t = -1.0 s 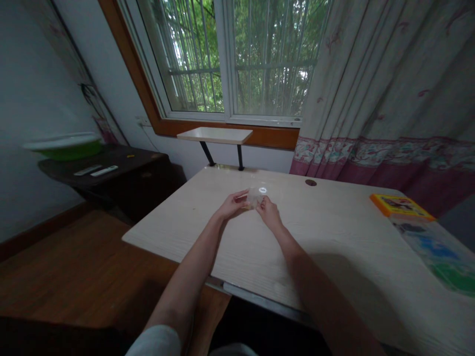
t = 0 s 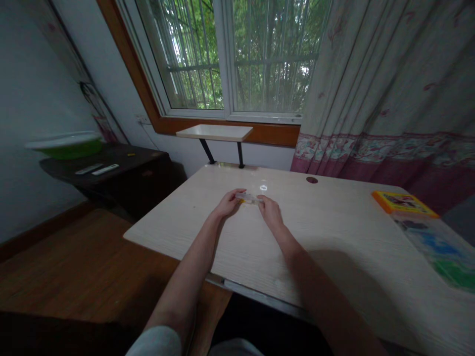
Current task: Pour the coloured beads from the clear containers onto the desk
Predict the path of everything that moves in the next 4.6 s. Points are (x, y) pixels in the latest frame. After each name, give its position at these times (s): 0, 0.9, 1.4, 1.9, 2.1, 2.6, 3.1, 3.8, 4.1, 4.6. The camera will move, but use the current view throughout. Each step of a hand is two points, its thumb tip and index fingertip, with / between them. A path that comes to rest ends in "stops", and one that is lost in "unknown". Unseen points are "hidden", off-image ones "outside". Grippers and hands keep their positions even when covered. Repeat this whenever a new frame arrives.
clear plastic case for yellow beads: (249, 198) (244, 189) (228, 186) (234, 182) stops
clear plastic case for green beads: (456, 273) (456, 273) (456, 273) (439, 272) (405, 268) (330, 215) (248, 190) (250, 193) (249, 195) (246, 191)
left hand: (243, 197)/(246, 192) (245, 191)/(242, 187) (222, 183)/(221, 185) (228, 188)/(233, 182) (231, 186)/(235, 179) (237, 192)/(241, 182) (253, 204)/(249, 185) (252, 205)/(250, 187) (248, 205)/(247, 184) (238, 198)/(241, 190)
right hand: (262, 204)/(256, 197) (255, 202)/(248, 193) (351, 223)/(344, 217) (442, 289)/(433, 277) (416, 289)/(405, 269) (335, 227)/(328, 204) (251, 204)/(253, 187) (255, 206)/(253, 192) (259, 203)/(256, 190) (262, 203)/(257, 191)

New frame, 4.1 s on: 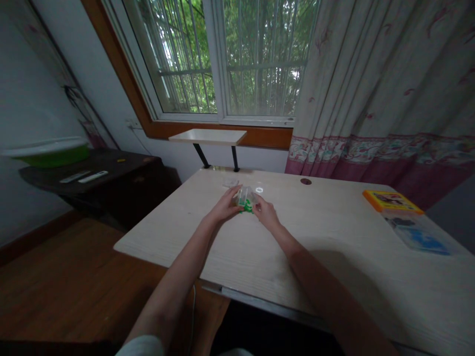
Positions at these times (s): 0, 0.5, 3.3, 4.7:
clear plastic case for green beads: (245, 199) (242, 196) (226, 190) (226, 187)
clear plastic case for blue beads: (423, 239) (423, 239) hidden (251, 216)
left hand: (244, 209)/(243, 187) (234, 203)/(237, 194) (223, 194)/(222, 189) (229, 204)/(233, 202)

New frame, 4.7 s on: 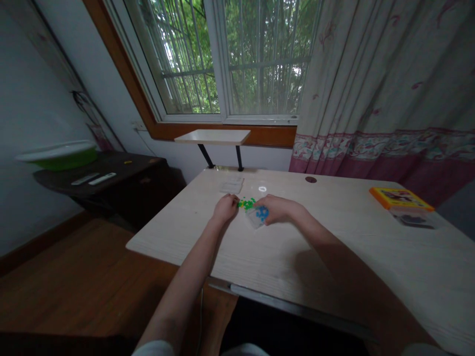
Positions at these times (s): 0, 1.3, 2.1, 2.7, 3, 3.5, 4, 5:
clear plastic case for blue beads: (258, 215) (253, 199) (250, 193) (219, 192) (218, 201) (226, 196) stops
clear plastic case for brown beads: (413, 220) (413, 220) (413, 220) (413, 220) (406, 216) (371, 219) (307, 208) (256, 196)
left hand: (234, 203)/(238, 201) (250, 207)/(251, 187) (248, 205)/(249, 190) (214, 189)/(209, 185) (211, 199)/(205, 196) (219, 193)/(219, 192) (249, 207)/(250, 193) (258, 207)/(256, 189)
right hand: (266, 223)/(253, 209) (260, 209)/(257, 190) (259, 205)/(256, 193) (316, 199)/(310, 195) (409, 217)/(410, 212) (378, 228)/(378, 223) (309, 220)/(302, 199) (259, 207)/(252, 195)

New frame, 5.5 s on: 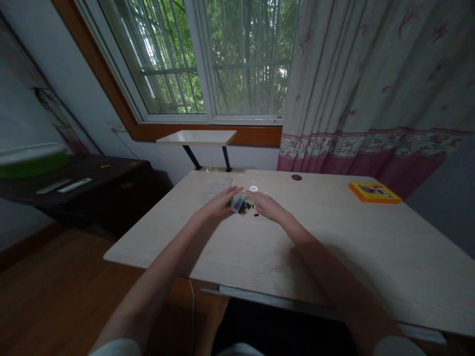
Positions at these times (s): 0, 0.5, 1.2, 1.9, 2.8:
clear plastic case for brown beads: (242, 202) (241, 195) (191, 213) (206, 210) (200, 208)
orange box with picture label: (374, 192) (374, 192) (375, 193) (333, 206) (244, 195)
left hand: (234, 209)/(242, 189) (235, 207)/(238, 185) (188, 213)/(187, 214) (198, 208)/(193, 210) (243, 212)/(244, 179)
right hand: (259, 205)/(245, 192) (252, 203)/(246, 190) (350, 190)/(361, 181) (327, 216)/(322, 200) (246, 214)/(245, 178)

